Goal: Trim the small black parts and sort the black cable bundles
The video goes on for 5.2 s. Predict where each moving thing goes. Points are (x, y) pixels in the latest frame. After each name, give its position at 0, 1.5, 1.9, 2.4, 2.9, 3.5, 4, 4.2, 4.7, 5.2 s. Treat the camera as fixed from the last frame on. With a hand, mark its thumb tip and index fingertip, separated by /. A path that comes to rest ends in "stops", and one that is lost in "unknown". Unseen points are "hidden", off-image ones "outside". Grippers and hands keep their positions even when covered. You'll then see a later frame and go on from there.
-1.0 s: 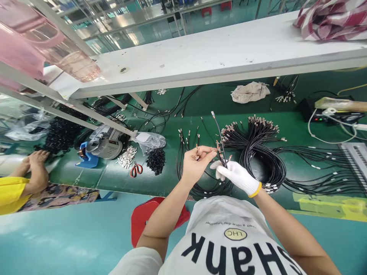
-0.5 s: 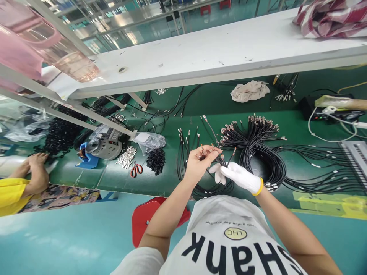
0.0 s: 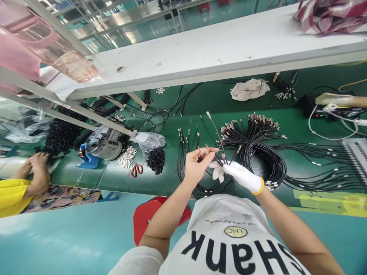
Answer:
bundle of black cables with metal connectors: (208, 177) (208, 176) (207, 176) (199, 167) (211, 163) (217, 163) (220, 166) (219, 169) (215, 175) (212, 173)
left hand: (216, 152)/(215, 157) (209, 149)/(211, 154) (222, 151)/(220, 155) (201, 143)/(205, 137) (216, 137)/(221, 144) (220, 140)/(224, 147) (221, 145)/(223, 149) (223, 143)/(226, 149) (222, 143)/(223, 153) (213, 134)/(214, 146)
right hand: (224, 167)/(214, 174) (224, 161)/(223, 167) (222, 163)/(226, 170) (223, 176)/(225, 182) (206, 157)/(210, 155) (217, 155)/(217, 152) (218, 159)/(226, 162) (219, 162)/(223, 160) (217, 172)/(219, 166) (208, 167)/(213, 165)

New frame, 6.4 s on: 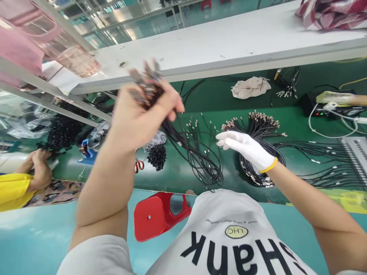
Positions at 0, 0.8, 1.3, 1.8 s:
bundle of black cables with metal connectors: (192, 149) (208, 151) stops
left hand: (164, 82)/(159, 98) (216, 89)/(214, 94) (213, 98)/(213, 102) (207, 95)/(207, 107)
right hand: (225, 140)/(218, 138) (210, 137)/(218, 135) (207, 159)/(218, 153) (208, 148)/(208, 149)

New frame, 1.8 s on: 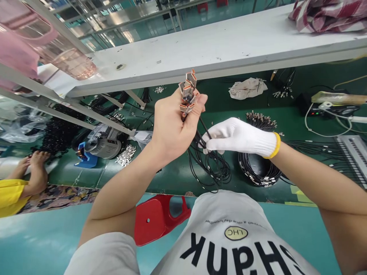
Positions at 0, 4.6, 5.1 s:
bundle of black cables with metal connectors: (206, 151) (253, 196) (237, 184)
left hand: (205, 99)/(205, 110) (197, 154)/(197, 155) (174, 156)/(173, 157)

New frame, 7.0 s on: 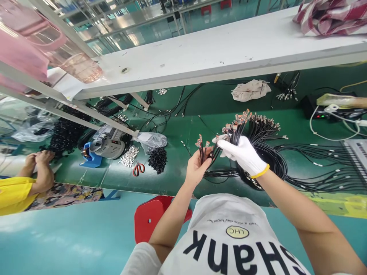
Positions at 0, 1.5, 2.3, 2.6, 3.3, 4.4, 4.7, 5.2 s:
bundle of black cables with metal connectors: (219, 173) (216, 172) (214, 172) (214, 172) (217, 173) (210, 167) (206, 166) (207, 161)
left hand: (212, 159)/(210, 149) (212, 151)/(213, 149) (208, 156)/(207, 154) (204, 159)/(206, 157) (214, 158)/(216, 159) unknown
right hand: (217, 140)/(216, 143) (216, 142)/(211, 143) (217, 142)/(213, 144) (218, 141)/(214, 143) (218, 145)/(212, 139) (242, 135)/(232, 138) (225, 143)/(220, 144) (206, 159)/(212, 160)

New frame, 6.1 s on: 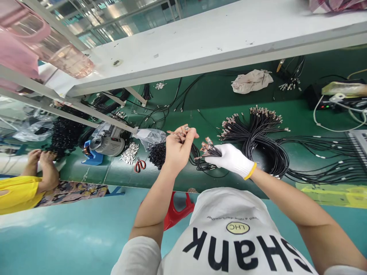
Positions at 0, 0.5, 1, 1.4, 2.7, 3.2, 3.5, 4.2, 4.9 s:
bundle of black cables with metal connectors: (204, 163) (210, 166) (206, 167) (220, 161) (240, 153) (253, 152) (259, 150) stops
left hand: (192, 128)/(196, 138) (196, 134)/(197, 141) (189, 129)/(196, 136) (226, 151)/(224, 140) (251, 167)/(249, 131) (243, 149)/(247, 139) (264, 138)/(259, 129) (210, 186)/(210, 186) (191, 184)/(194, 173)
right hand: (208, 159)/(216, 161) (218, 146)/(220, 150) (211, 154)/(218, 160) (213, 154)/(219, 161) unknown

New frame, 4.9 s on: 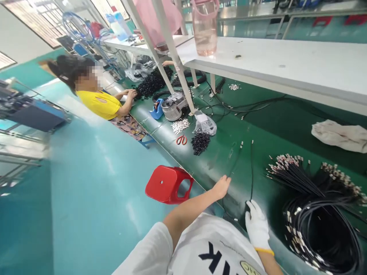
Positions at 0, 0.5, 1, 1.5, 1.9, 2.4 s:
left hand: (225, 189)/(232, 182) (180, 161)/(186, 158) (170, 155)/(177, 152) (171, 155)/(179, 153) (179, 161)/(181, 154) (180, 162)/(183, 155)
right hand: (249, 213)/(247, 201) (212, 183)/(217, 174) (198, 171)/(202, 163) (199, 172)/(201, 163) (200, 174)/(201, 166) (205, 174)/(206, 182)

